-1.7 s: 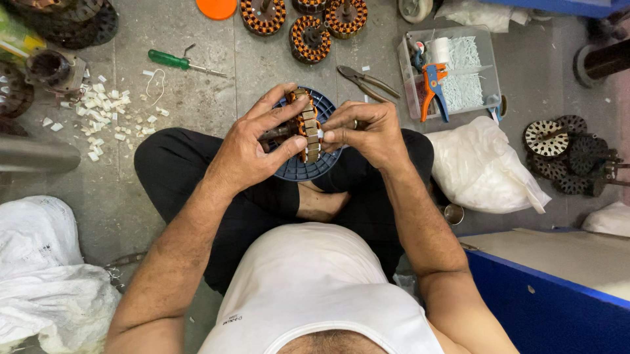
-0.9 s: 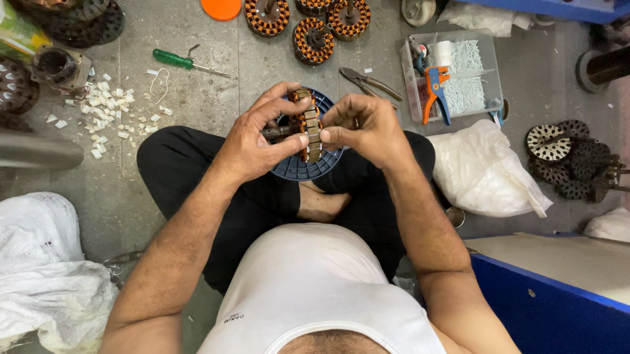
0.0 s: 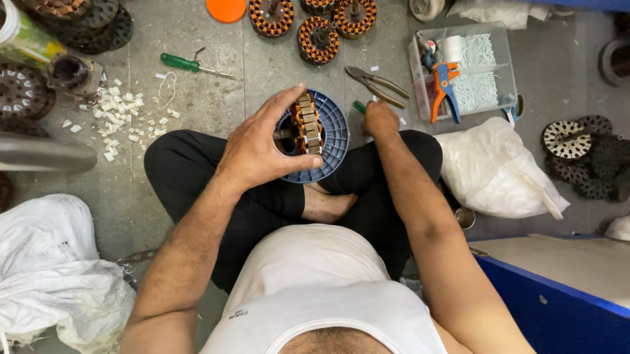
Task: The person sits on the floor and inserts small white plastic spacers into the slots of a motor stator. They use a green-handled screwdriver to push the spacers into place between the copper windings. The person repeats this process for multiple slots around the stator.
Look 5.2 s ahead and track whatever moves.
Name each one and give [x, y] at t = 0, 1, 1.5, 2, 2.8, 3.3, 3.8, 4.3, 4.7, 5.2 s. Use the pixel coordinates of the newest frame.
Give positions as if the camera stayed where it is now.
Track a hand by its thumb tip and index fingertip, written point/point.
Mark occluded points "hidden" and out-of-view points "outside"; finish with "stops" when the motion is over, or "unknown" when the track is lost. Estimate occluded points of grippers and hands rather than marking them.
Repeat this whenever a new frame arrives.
green-handled screwdriver: [362, 110] [414, 131] [381, 154] [366, 161] [380, 152] [380, 162] [361, 148] [370, 143] [375, 121] [370, 133]
left hand: [320, 167]/[301, 83] [312, 153]/[309, 98] [313, 147]/[319, 101] [314, 148]/[321, 100] [313, 147]/[318, 104] [316, 153]/[315, 102] [321, 163]/[305, 141] [326, 166]/[305, 149] stops
right hand: [367, 128]/[372, 112] [392, 129]/[414, 122] [352, 152]/[385, 144] [339, 152]/[368, 148] [350, 148]/[380, 141] [349, 151]/[378, 149] [334, 144]/[357, 132] [337, 138]/[363, 128] [344, 132]/[371, 111] [337, 138]/[359, 122]

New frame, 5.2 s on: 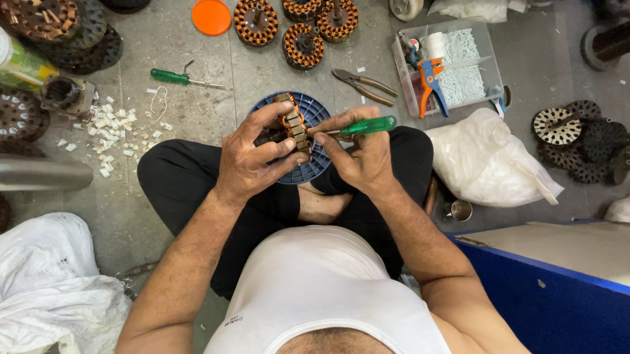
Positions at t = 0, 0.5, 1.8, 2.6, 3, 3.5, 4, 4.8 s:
green-handled screwdriver: [349, 129] [356, 104] [355, 114] stops
small white plastic spacer: hidden hidden [329, 193] [322, 195] [318, 139] [316, 137] [313, 138] [310, 138]
left hand: [307, 162]/[288, 148] [306, 166]/[289, 142] [322, 201]/[320, 190] [316, 202]/[310, 198] [301, 149]/[290, 105] [297, 148]/[295, 105] [296, 148]/[296, 108] [299, 150]/[297, 111]
right hand: [319, 136]/[338, 119] [359, 123]/[367, 92] [337, 195]/[332, 180] [328, 196]/[327, 184] [325, 148]/[325, 134] [322, 146]/[324, 134] [319, 144]/[320, 136] [312, 145]/[311, 136]

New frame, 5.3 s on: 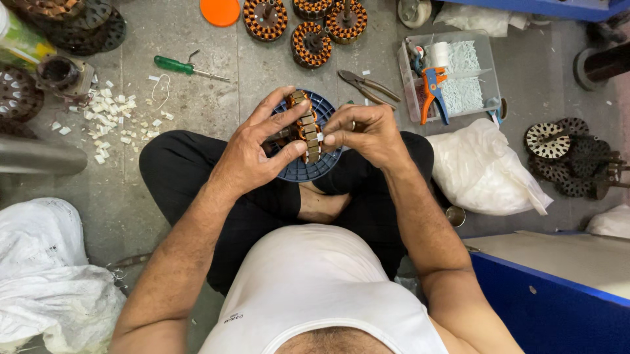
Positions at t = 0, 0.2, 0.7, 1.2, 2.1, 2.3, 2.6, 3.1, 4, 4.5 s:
left hand: [306, 151]/[307, 106] [306, 152]/[308, 107] [306, 150]/[307, 108] [309, 162]/[301, 93] [313, 158]/[305, 89] [311, 159]/[304, 90] [313, 160]/[306, 90] [313, 159]/[307, 92] [309, 158]/[303, 88] [311, 157]/[291, 78]
right hand: [327, 141]/[327, 132] [322, 144]/[322, 134] [335, 139]/[335, 134] [426, 290]/[434, 280] [521, 315]/[537, 306] [520, 313]/[535, 304] [530, 315]/[545, 306] [542, 314]/[559, 304] [487, 268]/[498, 254] [458, 260]/[465, 244]

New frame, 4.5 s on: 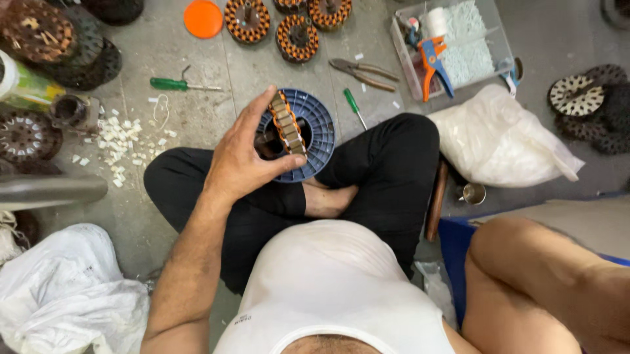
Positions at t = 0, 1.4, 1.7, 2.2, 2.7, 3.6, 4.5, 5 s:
green-handled screwdriver: [355, 109] [350, 110] [373, 86] [355, 150] [334, 161] [357, 145] [344, 135] [326, 132]
left hand: [302, 165]/[271, 87] [282, 152]/[275, 97] [286, 148]/[281, 99] [285, 150]/[286, 98] [290, 149]/[289, 105] [288, 148]/[287, 108] [297, 163]/[271, 128] [297, 162]/[275, 143]
right hand: [450, 271]/[455, 255] [358, 121]/[360, 108] [363, 99]/[371, 83] [327, 150]/[348, 135] [311, 150]/[325, 144] [324, 144]/[346, 142] [313, 137]/[331, 124] [303, 135]/[315, 121]

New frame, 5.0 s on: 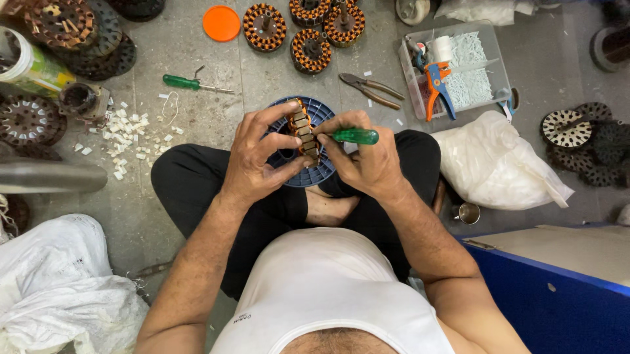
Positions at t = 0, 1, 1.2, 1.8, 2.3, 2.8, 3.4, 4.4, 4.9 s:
green-handled screwdriver: [343, 136] [360, 110] [361, 110] [385, 93] [363, 114] stops
left hand: [312, 163]/[294, 143] [313, 163]/[296, 146] [313, 164]/[294, 148] [311, 158]/[295, 141] [294, 166]/[277, 141] [281, 164]/[267, 150] [282, 182]/[273, 169] [339, 207]/[342, 198] [336, 200]/[332, 192]
right hand: [320, 137]/[333, 125] [335, 125]/[352, 100] [334, 125]/[353, 101] [367, 110]/[381, 92] [378, 114]/[372, 104] [373, 101]/[375, 100] [370, 93]/[374, 99] [352, 211]/[351, 197] [343, 198]/[344, 189]

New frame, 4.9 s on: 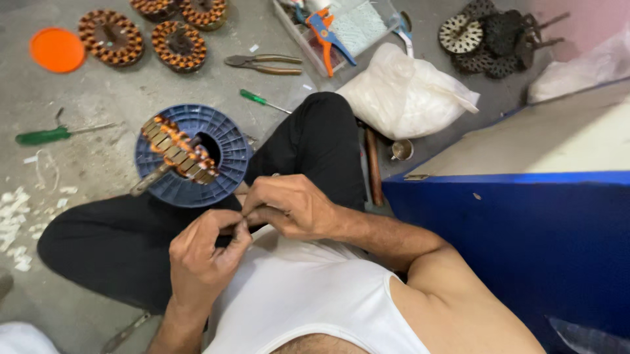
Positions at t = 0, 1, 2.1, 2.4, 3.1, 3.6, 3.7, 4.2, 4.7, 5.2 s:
copper-wound motor stator with shaft: [179, 150] [184, 159] [185, 160] [185, 160] [181, 163] [182, 165] [182, 166] [180, 166] [174, 166] [172, 167]
small white plastic spacer: [243, 218] [207, 159] [204, 161] [207, 161] [205, 162] [209, 163] [209, 164] hidden hidden hidden
left hand: [247, 221]/[237, 217] [191, 177]/[163, 133] [193, 179]/[167, 135] [193, 178]/[170, 136] [191, 181]/[168, 137] [191, 185]/[166, 138] [193, 186]/[167, 138] [191, 185]/[165, 139] [183, 188]/[157, 137] [211, 201]/[145, 138]
right hand: [254, 217]/[249, 209] [218, 166]/[214, 154] [215, 168]/[210, 158] [213, 164]/[209, 154] [211, 166]/[208, 157] [217, 161]/[213, 153] [216, 164]/[211, 156] [209, 167]/[207, 159] [225, 129]/[225, 117] [277, 113]/[275, 101]

